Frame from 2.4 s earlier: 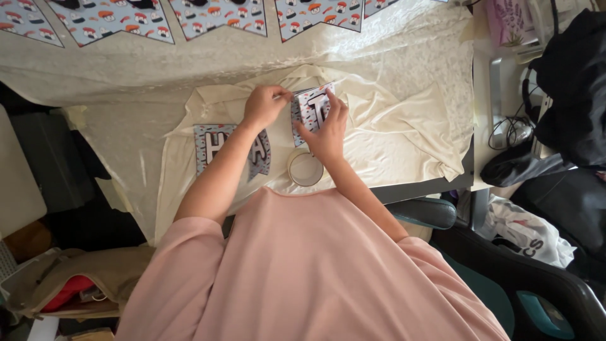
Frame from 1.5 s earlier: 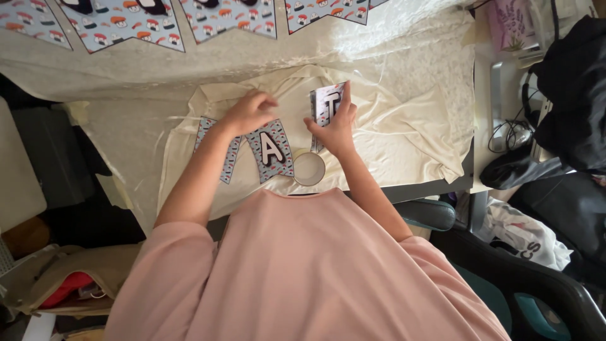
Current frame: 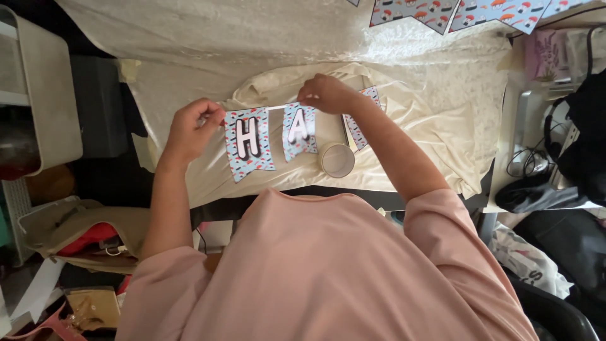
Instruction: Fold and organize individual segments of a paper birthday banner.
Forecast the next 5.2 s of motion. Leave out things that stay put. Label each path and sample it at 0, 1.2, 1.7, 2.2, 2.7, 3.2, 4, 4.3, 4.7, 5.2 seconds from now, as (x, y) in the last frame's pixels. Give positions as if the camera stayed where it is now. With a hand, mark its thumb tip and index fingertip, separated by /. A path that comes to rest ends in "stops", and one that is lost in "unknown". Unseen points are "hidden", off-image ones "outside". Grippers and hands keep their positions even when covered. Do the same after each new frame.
left hand: (222, 113)/(220, 115) (217, 104)/(216, 108) (189, 98)/(190, 105) (238, 102)/(239, 85) (240, 116)/(245, 111) (238, 108)/(235, 112) (227, 110)/(223, 114) (236, 118)/(232, 118) (230, 116)/(226, 117) (298, 120)/(298, 107)
right hand: (302, 105)/(300, 102) (257, 101)/(252, 99) (283, 95)/(282, 94) (285, 103)/(281, 103) (285, 103)/(284, 102) (283, 104)/(284, 104) (327, 70)/(316, 36) (320, 67)/(296, 41) (364, 131)/(356, 128) (358, 107)/(360, 90)

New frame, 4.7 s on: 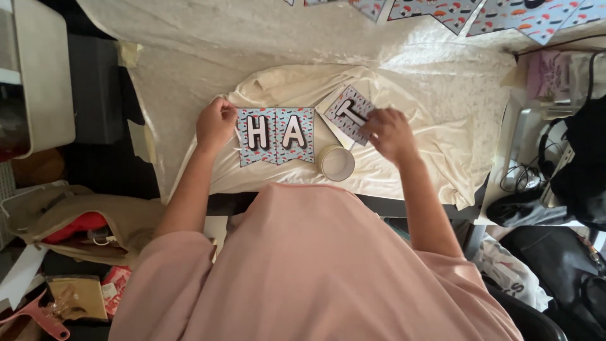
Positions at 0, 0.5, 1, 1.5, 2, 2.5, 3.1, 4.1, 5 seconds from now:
patterned paper letter banner on white ribbon: (301, 130) (308, 129) (317, 133) (318, 136) (315, 136) (314, 138) (304, 137) (294, 139) (280, 133)
left hand: (235, 108)/(231, 108) (304, 118)/(307, 105) (355, 104)/(359, 87) (346, 105)/(353, 97) (341, 105)/(349, 96) (339, 101)/(348, 91) (304, 120)/(305, 113) (295, 114)/(291, 110) (254, 128)/(244, 131)
right hand: (370, 135)/(362, 131) (365, 111)/(369, 94) (365, 99)/(361, 94) (377, 93)/(371, 86) (369, 98)/(364, 99) (348, 115)/(367, 98) (328, 131)/(346, 89) (308, 125)/(291, 109) (285, 145)/(295, 104)

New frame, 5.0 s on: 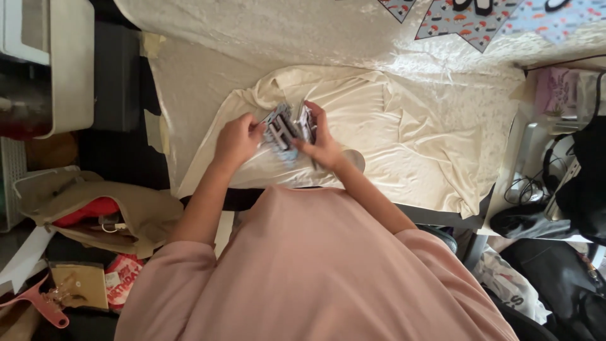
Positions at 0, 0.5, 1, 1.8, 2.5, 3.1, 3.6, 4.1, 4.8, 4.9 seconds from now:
patterned paper letter banner on white ribbon: (289, 132) (306, 128) (331, 124) (344, 133) (347, 131) (334, 135) (344, 138) (338, 147) (333, 173) (334, 173)
left hand: (264, 125)/(254, 128) (291, 135)/(280, 135) (287, 144)/(279, 144) (332, 155)/(336, 131) (330, 153)/(326, 151) (332, 138)/(322, 125) (321, 127)/(317, 122) (320, 134)/(311, 126) (328, 157)/(317, 150) (328, 157)/(317, 153)
right hand: (294, 143)/(305, 104) (291, 148)/(319, 98) (309, 139)/(352, 98) (313, 151)/(366, 110) (321, 150)/(364, 101) (319, 156)/(357, 108) (358, 146)/(394, 115) (356, 146)/(417, 120) (334, 139)/(336, 135) (336, 136)/(339, 136)

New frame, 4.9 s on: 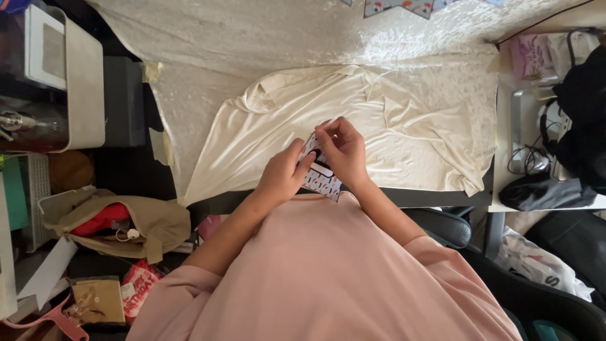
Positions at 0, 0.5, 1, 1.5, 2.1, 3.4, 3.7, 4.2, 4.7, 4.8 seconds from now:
patterned paper letter banner on white ribbon: (321, 170) (329, 161) (356, 181) (342, 190) (338, 190) (326, 180) (322, 171) (328, 178) (335, 181) (328, 181)
left hand: (313, 156)/(302, 153) (308, 169)/(306, 160) (346, 228)/(346, 149) (346, 241)/(346, 150) (315, 214)/(340, 152) (317, 182)/(318, 172) (318, 177)/(315, 166) (303, 161)/(299, 147) (294, 155)/(292, 150) (283, 154)/(281, 146)
right hand: (318, 134)/(321, 134) (343, 126)/(344, 125) (376, 145)/(376, 142) (365, 162)/(365, 159) (367, 163)/(369, 161) (369, 166)/(373, 164) (367, 175)/(356, 162) (372, 157)/(365, 158) (372, 149)/(365, 153) (367, 151)/(360, 157)

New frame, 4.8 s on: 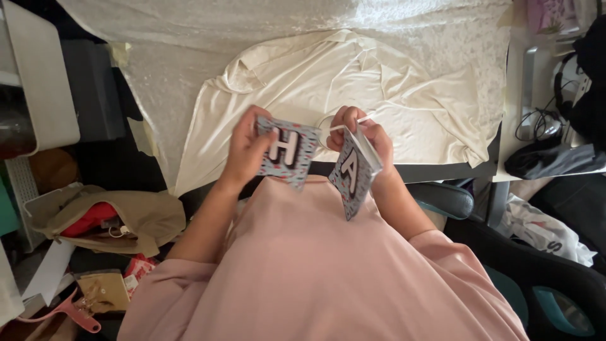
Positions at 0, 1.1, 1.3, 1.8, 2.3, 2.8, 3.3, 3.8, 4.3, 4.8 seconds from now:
patterned paper letter banner on white ribbon: (322, 159) (307, 137) (312, 136) (315, 114) (312, 108) (312, 103) (317, 104) (318, 104) (324, 103) (326, 115)
roll of masking tape: (336, 123) (336, 123) (336, 123) (336, 123) (336, 123) (336, 123) (342, 137) (365, 159) stops
left hand: (273, 133)/(270, 124) (313, 119)/(318, 101) (319, 120)/(325, 111) (317, 89)/(314, 85) (309, 80)/(306, 81) (289, 78)/(289, 77) (287, 108)/(287, 90) (277, 110)/(276, 103) (308, 101)/(305, 81) (326, 73)/(333, 53)
right hand: (363, 125)/(356, 131) (369, 101)/(367, 100) (368, 102)/(368, 102) (378, 64)/(377, 63) (318, 81)/(317, 66) (325, 125)/(332, 116) (345, 128)/(335, 107) (342, 93)/(338, 80) (365, 41)/(389, 10) (379, 112)/(396, 93)

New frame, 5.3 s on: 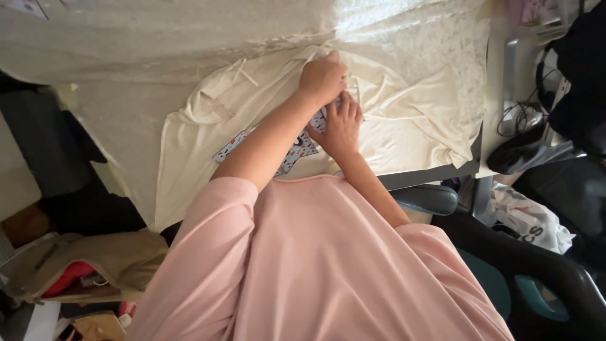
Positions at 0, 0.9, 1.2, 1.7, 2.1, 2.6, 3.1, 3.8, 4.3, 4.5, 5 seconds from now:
patterned paper letter banner on white ribbon: (305, 137) (295, 134) (295, 134) (295, 133) (295, 133) (295, 133) (293, 137) (296, 141) stops
left hand: (345, 83)/(340, 76) (338, 66)/(332, 66) (340, 61)/(332, 62) (336, 61)/(330, 61) (336, 63)/(331, 64) (335, 65)/(329, 66) (330, 79)/(325, 79) (306, 115)/(307, 103) (306, 111)/(305, 104) (305, 116)/(301, 102) (293, 127)/(294, 122)
right hand: (305, 125)/(330, 92) (308, 120)/(326, 89) (308, 116)/(324, 83) (304, 116)/(331, 77) (304, 111)/(332, 75) (303, 111)/(324, 79) (314, 104)/(331, 84) (334, 110)/(337, 103) (337, 103)/(345, 108) (333, 94)/(338, 93) (321, 142)/(322, 142)

